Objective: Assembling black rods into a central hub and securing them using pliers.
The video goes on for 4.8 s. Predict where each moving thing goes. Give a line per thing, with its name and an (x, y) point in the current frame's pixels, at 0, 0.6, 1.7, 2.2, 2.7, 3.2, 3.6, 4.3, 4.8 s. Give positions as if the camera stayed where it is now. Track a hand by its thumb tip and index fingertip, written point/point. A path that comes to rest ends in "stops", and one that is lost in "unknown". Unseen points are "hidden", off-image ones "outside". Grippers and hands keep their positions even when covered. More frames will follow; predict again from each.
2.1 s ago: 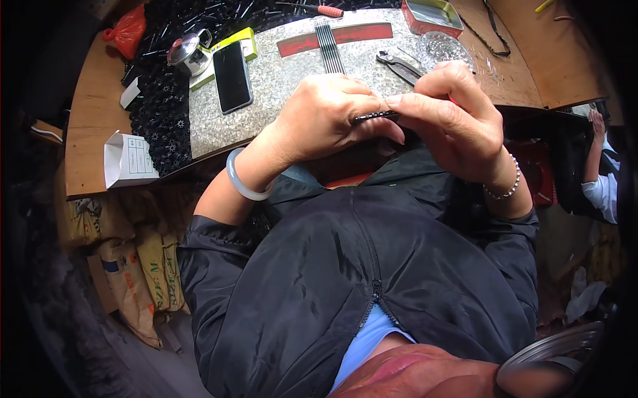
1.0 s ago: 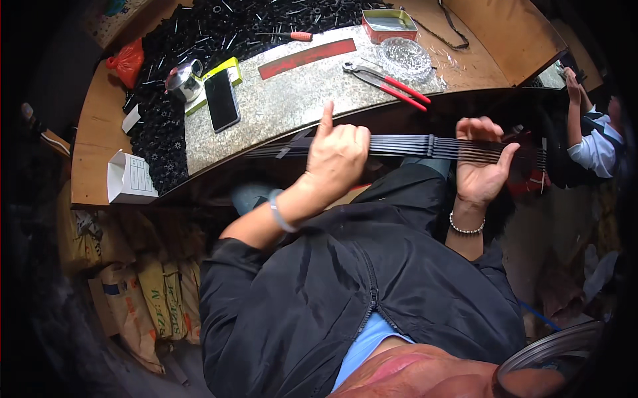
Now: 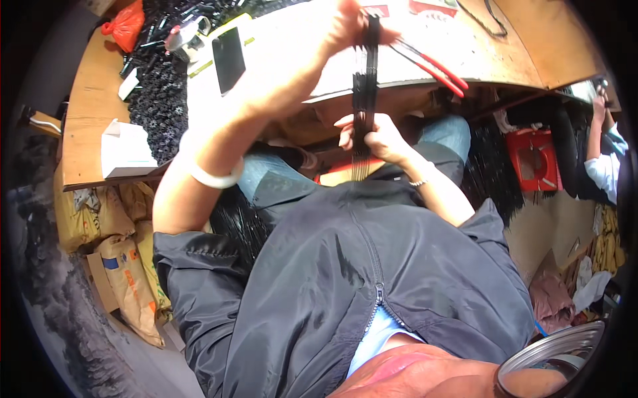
bundle of black umbrella ribs: (365, 90) (382, 181) (387, 175) (381, 198) stops
long black plastic hub: hidden hidden hidden (289, 93) (311, 86) (321, 92) (309, 105) (319, 109) (325, 102)
short black plastic hub: hidden hidden hidden (299, 87) (327, 89) (347, 87) (358, 93) stops
left hand: outside/(388, 16) (263, 3)/outside outside (311, 84)/(327, 83) (323, 84)/(340, 87) (349, 89)/(357, 91) (331, 95)/(353, 90) (357, 111)/(357, 91) (355, 111)/(358, 104)
right hand: (358, 128)/(340, 125) (385, 87)/(364, 106) (390, 84)/(369, 101) (374, 119)/(364, 121) (374, 125)/(366, 130) (368, 124)/(357, 130) (369, 123)/(352, 123) (375, 121)/(356, 128) (381, 114)/(351, 133)

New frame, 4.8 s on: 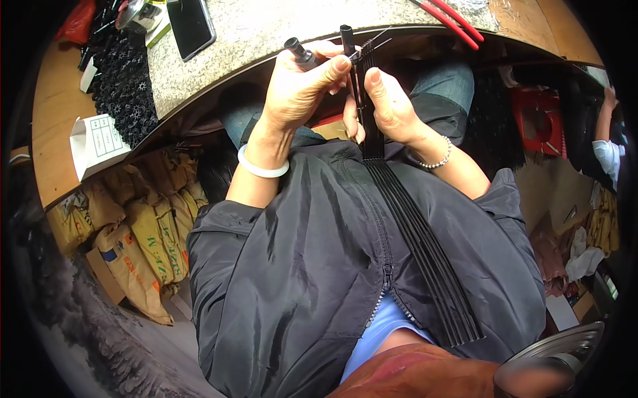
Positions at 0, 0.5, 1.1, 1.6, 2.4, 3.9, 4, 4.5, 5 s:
bundle of black umbrella ribs: (381, 175) (381, 174) (379, 174) (379, 172) hidden (380, 167) (380, 167) (378, 171) (340, 33)
long black plastic hub: (302, 56) (301, 49) (286, 15) (336, 19) (337, 18) (346, 18) (349, 20) (382, 58) outside
left hand: (341, 64)/(346, 54) (337, 53)/(344, 58) outside (311, 8)/(328, 4) outside (361, 58)/(364, 21) (363, 59)/(362, 21) (362, 97)/(382, 74) outside
right hand: (377, 68)/(338, 90) (376, 59)/(334, 102) (364, 60)/(347, 107) (366, 56)/(346, 103) unknown

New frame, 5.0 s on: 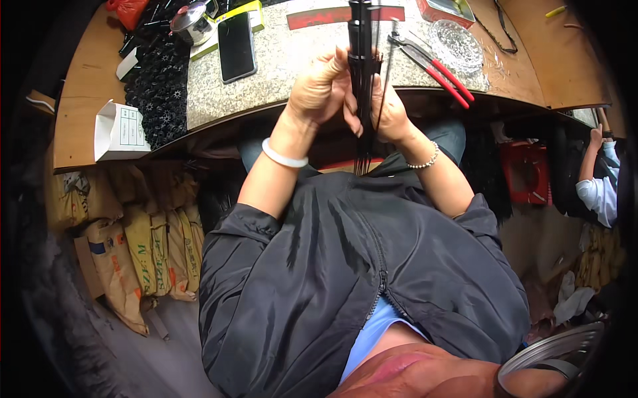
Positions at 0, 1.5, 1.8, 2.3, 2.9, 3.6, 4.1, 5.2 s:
bundle of black umbrella ribs: (363, 90) (340, 97) (338, 97) (339, 100) (337, 100) (336, 100) (338, 102) (311, 89)
long black plastic hub: (360, 35) (342, 45) (339, 45) (339, 49) (333, 50) (328, 50) (329, 52) (294, 53)
left hand: (333, 51)/(369, 53) (350, 65)/(345, 48) (347, 65)/(341, 49) (334, 70)/(335, 50) (336, 72)/(332, 50) (335, 71)/(329, 49) (332, 75)/(330, 49) (360, 85)/(361, 60)
right hand: (374, 77)/(341, 93) (351, 81)/(345, 75) (350, 86)/(347, 76) (346, 86)/(341, 80) (346, 90)/(340, 82) (345, 89)/(342, 81) (348, 89)/(344, 81) (315, 135)/(318, 104)

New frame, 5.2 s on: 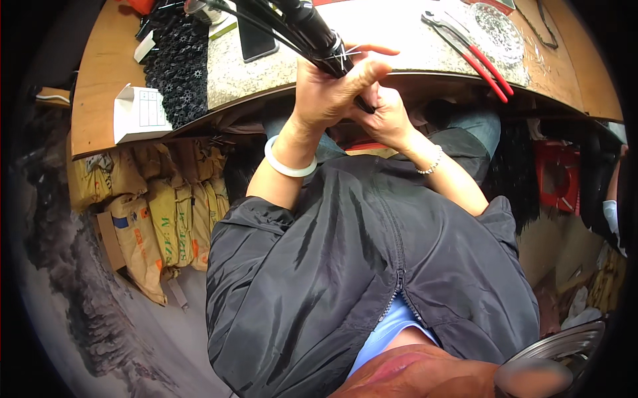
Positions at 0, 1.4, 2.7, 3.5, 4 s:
bundle of black umbrella ribs: (334, 68) (328, 66) (320, 66) (320, 75) (323, 79)
red-handled pliers: (468, 53) (468, 53) (426, 74) (413, 92) (415, 125)
long black plastic hub: (314, 29) (322, 48) (300, 19) (302, 32) (304, 37)
left hand: (386, 67)/(389, 38) (375, 59)/(377, 41) (349, 38)/(354, 33) (360, 51)/(359, 28) (360, 54)/(366, 31)
right hand: (340, 117)/(343, 84) (373, 80)/(372, 79) (450, 107)/(449, 77) (440, 121)/(441, 78) (443, 193)/(419, 169)

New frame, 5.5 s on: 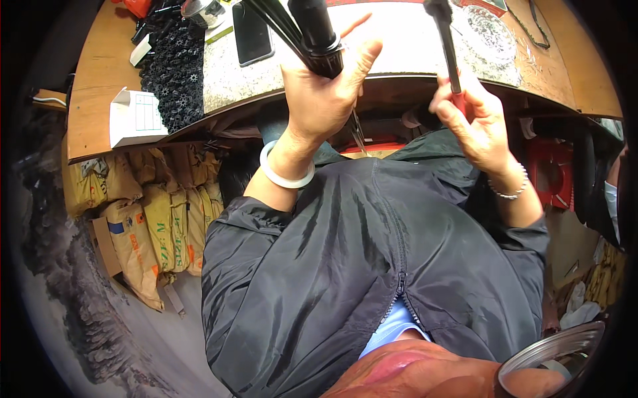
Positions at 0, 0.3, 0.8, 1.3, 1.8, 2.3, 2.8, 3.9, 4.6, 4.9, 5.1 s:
bundle of black umbrella ribs: (324, 73) (336, 76) (302, 67) (317, 70) (326, 80) (330, 78) (340, 77) (336, 71) (361, 79) (352, 85) (339, 83)
red-handled pliers: (451, 65) (438, 38) (436, 62) (426, 73) (419, 120) (409, 106) (411, 99) (456, 11) (398, 143) (386, 141) (401, 136)
long black plastic hub: (315, 24) (341, 30) (293, 20) (312, 21) (326, 35) (327, 33) (340, 38) (330, 35) (364, 39) (350, 43) (332, 38)
left hand: (369, 46)/(367, 16) (379, 43)/(373, 43) (340, 33)/(351, 34) (354, 44)/(361, 37) (367, 49)/(373, 29) (369, 54)/(377, 36) (377, 58)/(378, 39) (380, 51)/(381, 38) (406, 63)/(403, 37) (397, 74)/(393, 47) (386, 55)/(390, 51)
right hand: (436, 114)/(429, 91) (382, 89)/(399, 35) (461, 93)/(463, 69) (457, 108)/(473, 99) (439, 169)/(430, 156) (418, 163)/(396, 105) (418, 120)/(420, 133) (469, 20)/(470, 17) (401, 81)/(409, 66) (384, 84)/(390, 66) (388, 78)/(399, 61)

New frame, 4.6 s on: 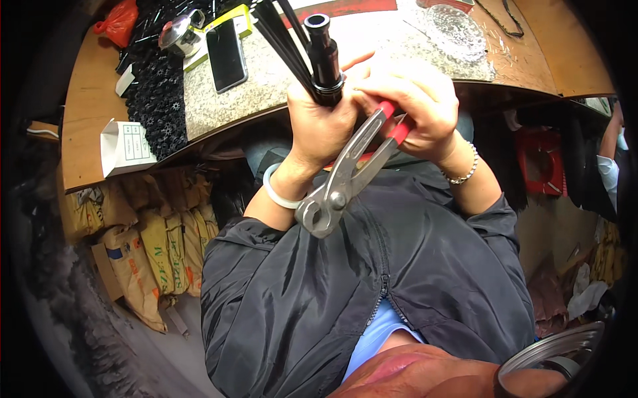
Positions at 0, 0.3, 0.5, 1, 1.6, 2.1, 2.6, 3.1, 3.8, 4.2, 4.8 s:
bundle of black umbrella ribs: (324, 99) (316, 107) (304, 107) (295, 97) (297, 102) (294, 105) (265, 93) (278, 94) (257, 90) (238, 117) (427, 144)
red-handled pliers: (362, 159) (342, 162) (355, 156) (350, 139) (326, 176) (336, 153) (333, 95) (340, 101) (331, 86) (367, 59) (358, 69)
long black plastic hub: (324, 60) (311, 65) (293, 64) (275, 54) (282, 58) (278, 64) (229, 57) (257, 52) (246, 49) (168, 95) hidden
left hand: (366, 79)/(363, 52) (358, 91)/(354, 64) (345, 74)/(351, 68) (350, 78)/(351, 70) (336, 72)/(344, 54) (328, 98)/(344, 82) (289, 56)/(300, 36) (308, 63)/(316, 47) (289, 54)/(293, 33) (222, 68)/(233, 48) (344, 160)/(366, 172)
right hand: (361, 98)/(366, 83) (343, 104)/(346, 86) (347, 97)/(354, 80) (375, 89)/(366, 70) (325, 100)/(331, 85) (321, 100)/(325, 88) (391, 129)/(363, 105) (400, 115)/(400, 124) (394, 99)/(388, 61) (396, 65)/(394, 43) (464, 142)/(426, 139)

